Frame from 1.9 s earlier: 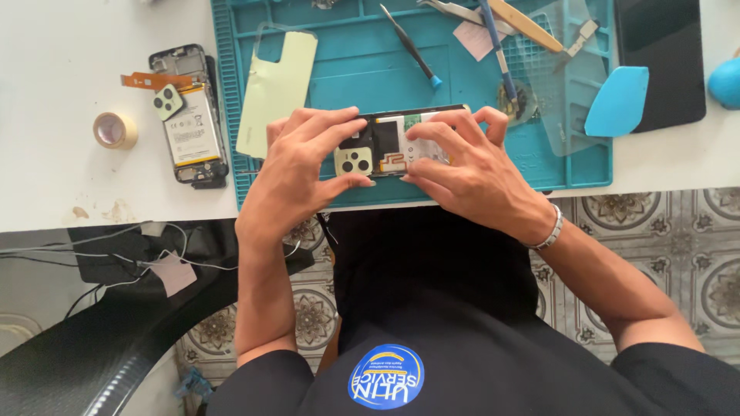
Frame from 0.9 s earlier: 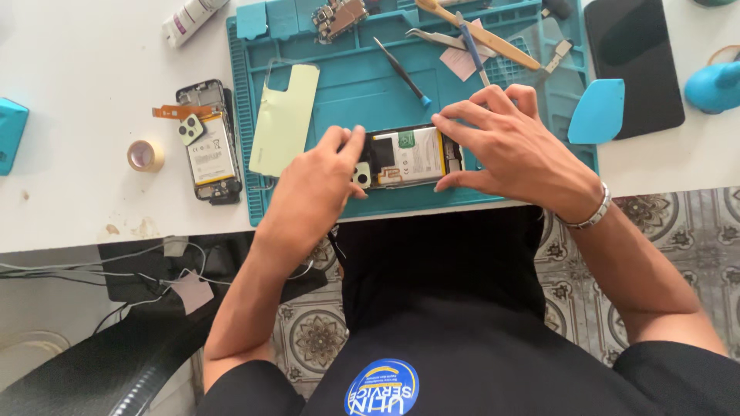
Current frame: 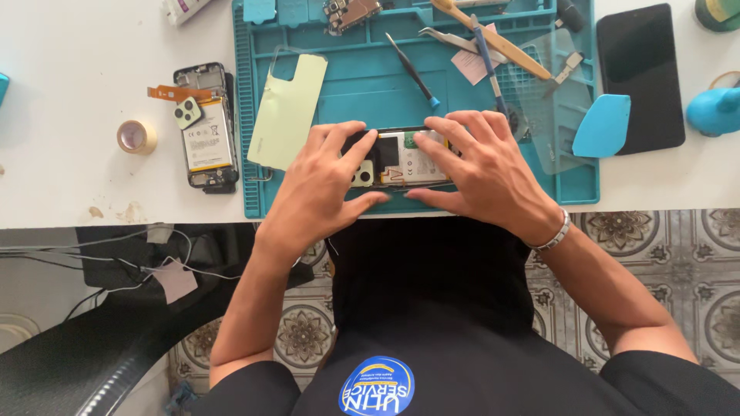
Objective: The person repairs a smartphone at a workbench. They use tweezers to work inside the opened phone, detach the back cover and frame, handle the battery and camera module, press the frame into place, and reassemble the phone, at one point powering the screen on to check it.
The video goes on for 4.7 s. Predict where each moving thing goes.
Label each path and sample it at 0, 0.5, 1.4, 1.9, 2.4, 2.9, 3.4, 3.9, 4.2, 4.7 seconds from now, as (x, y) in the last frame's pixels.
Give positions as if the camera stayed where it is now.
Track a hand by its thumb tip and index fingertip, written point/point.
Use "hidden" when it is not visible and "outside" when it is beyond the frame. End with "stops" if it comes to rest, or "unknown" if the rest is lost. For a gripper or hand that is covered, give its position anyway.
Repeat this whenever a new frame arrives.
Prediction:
opened smartphone with pale green frame: (400, 157) (379, 147) (362, 110) (343, 91) (331, 107) (332, 105) (334, 106) (335, 109) (332, 122) (327, 125)
pale green camera lens cover: (363, 173) (343, 163) (317, 131) (302, 112) (295, 128) (299, 131) (299, 132) (298, 132) (285, 140) (278, 145)
left hand: (381, 200)/(373, 132) (367, 183)/(351, 118) (357, 148)/(348, 92) (326, 144)/(322, 62) (317, 146)/(309, 85) (323, 142)/(311, 88) (326, 143)/(313, 87) (333, 146)/(315, 76) (320, 175)/(299, 84) (282, 164)/(273, 91)
right hand: (413, 197)/(420, 138) (397, 182)/(402, 135) (387, 148)/(393, 83) (373, 130)/(380, 66) (355, 144)/(360, 85) (354, 142)/(359, 86) (356, 146)/(356, 102) (354, 153)/(345, 80) (358, 172)/(343, 75) (358, 168)/(340, 85)

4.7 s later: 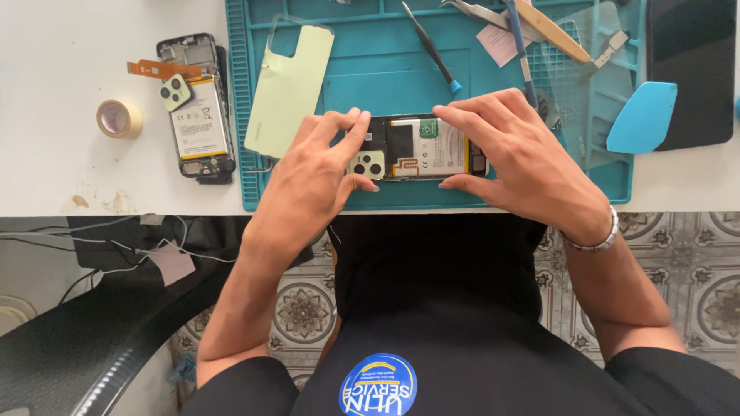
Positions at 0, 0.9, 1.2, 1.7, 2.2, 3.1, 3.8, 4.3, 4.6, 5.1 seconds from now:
opened smartphone with pale green frame: (417, 147) (416, 157) (415, 169) (409, 163) (403, 164) (387, 123) (333, 192) (292, 207) (287, 212) (328, 204)
pale green camera lens cover: (368, 164) (366, 173) (363, 185) (368, 180) (351, 179) hidden hidden hidden hidden hidden
left hand: (367, 181)/(367, 111) (356, 190)/(352, 127) (357, 212)/(348, 134) (366, 197)/(375, 128) (364, 200)/(325, 125) (404, 148)/(358, 80) (304, 196)/(275, 142) (292, 217)/(262, 164) (279, 237)/(254, 178) (316, 230)/(296, 216)
right hand: (444, 188)/(438, 110) (473, 200)/(482, 116) (469, 213)/(477, 128) (457, 201)/(462, 121) (445, 203)/(445, 133) (441, 163)/(384, 171) (373, 249)/(374, 197) (332, 220)/(319, 212) (320, 231)/(311, 207) (388, 218)/(346, 201)

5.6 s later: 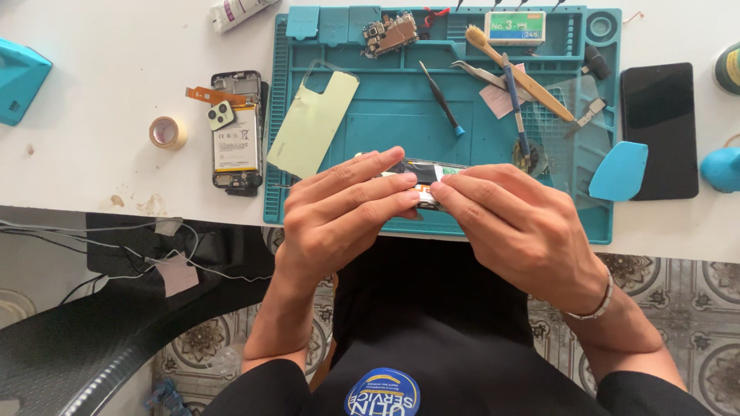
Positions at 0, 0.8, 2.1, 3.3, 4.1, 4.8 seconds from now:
opened smartphone with pale green frame: (423, 185) (429, 204) (436, 207) (398, 193) (396, 174) (382, 210)
pale green camera lens cover: hidden hidden (367, 223) (362, 150) (357, 155) (356, 164)
left hand: (414, 201)/(417, 191) (423, 218)/(402, 172) (389, 260)/(380, 261) (315, 159)/(374, 108) (333, 167)/(351, 125) (310, 154)/(390, 136)
right hand: (465, 208)/(439, 186) (455, 218)/(456, 194) (457, 240)/(440, 228) (400, 199)/(395, 163) (399, 205)/(394, 172) (371, 183)/(354, 124)

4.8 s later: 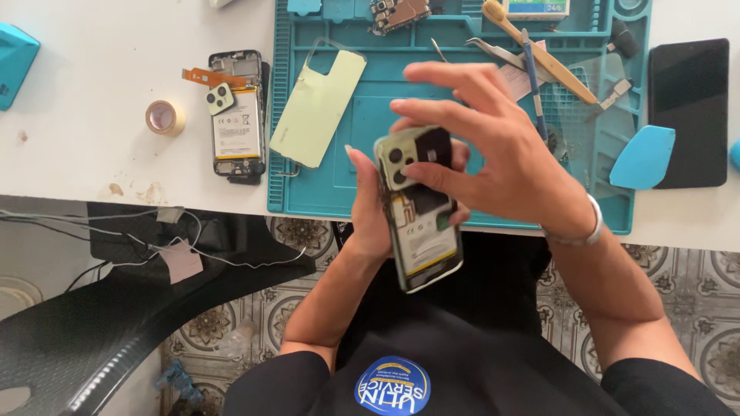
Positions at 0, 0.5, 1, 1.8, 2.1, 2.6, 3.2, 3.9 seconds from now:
opened smartphone with pale green frame: (421, 208) (423, 221) (423, 223) (399, 213) (393, 216) (402, 188) (439, 162) (434, 172)
pale green camera lens cover: (400, 162) (406, 167) (403, 165) (484, 99) (449, 124) (458, 119) stops
left hand: (342, 148)/(428, 129) (349, 151)/(437, 136) (358, 146)/(441, 128) (329, 132)/(429, 129) (319, 137)/(422, 134) (314, 148)/(387, 98) (388, 137)/(414, 161) (357, 129)/(382, 170)
right hand: (410, 179)/(398, 119) (406, 185)/(410, 156) (407, 178)/(408, 147) (496, 89)/(498, 88) (452, 156)/(443, 139) (434, 221)/(432, 212) (471, 185)/(463, 186) (465, 194)/(456, 192)

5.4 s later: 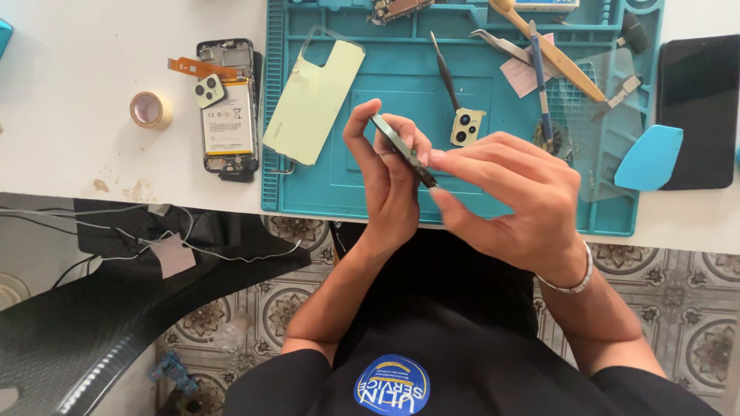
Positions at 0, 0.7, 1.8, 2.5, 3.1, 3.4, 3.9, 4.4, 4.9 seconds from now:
opened smartphone with pale green frame: (409, 156) (429, 180) (422, 199) (402, 213) (396, 216) (391, 214) (387, 217) (402, 213) (403, 216)
left hand: (394, 158)/(377, 110) (423, 167)/(386, 119) (444, 212)/(378, 125) (413, 227)/(357, 128) (405, 226)/(351, 131) (404, 225)/(351, 126) (394, 235)/(350, 135) (419, 235)/(363, 134) (420, 235)/(371, 137)
right hand: (444, 185)/(443, 159) (444, 174)/(431, 122) (410, 158)/(402, 123) (375, 179)/(386, 158) (372, 186)/(378, 164) (366, 186)/(383, 173) (362, 196)/(365, 170) (398, 181)/(389, 161) (399, 187)/(390, 159)

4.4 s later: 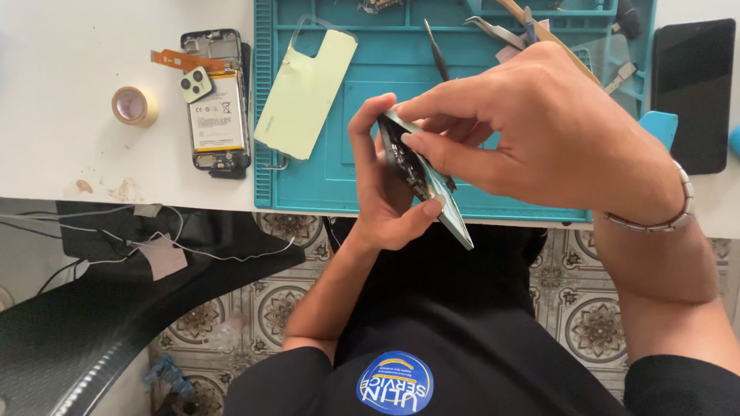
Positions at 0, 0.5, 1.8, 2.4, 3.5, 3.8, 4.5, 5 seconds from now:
opened smartphone with pale green frame: (424, 177) (425, 181) (422, 184) (415, 183) (405, 183) (409, 183) (421, 180) (435, 187)
left hand: (440, 200)/(382, 102) (440, 201)/(389, 105) (421, 197)/(388, 94) (402, 195)/(380, 90) (373, 136)/(380, 100) (381, 141)/(393, 95) (364, 147)/(397, 86) (396, 159)/(405, 105)
right hand: (425, 142)/(413, 123) (425, 148)/(415, 121) (420, 135)/(405, 102) (413, 133)/(391, 102) (386, 159)/(377, 120) (392, 164)/(380, 124) (414, 175)/(396, 127) (416, 191)/(409, 119)

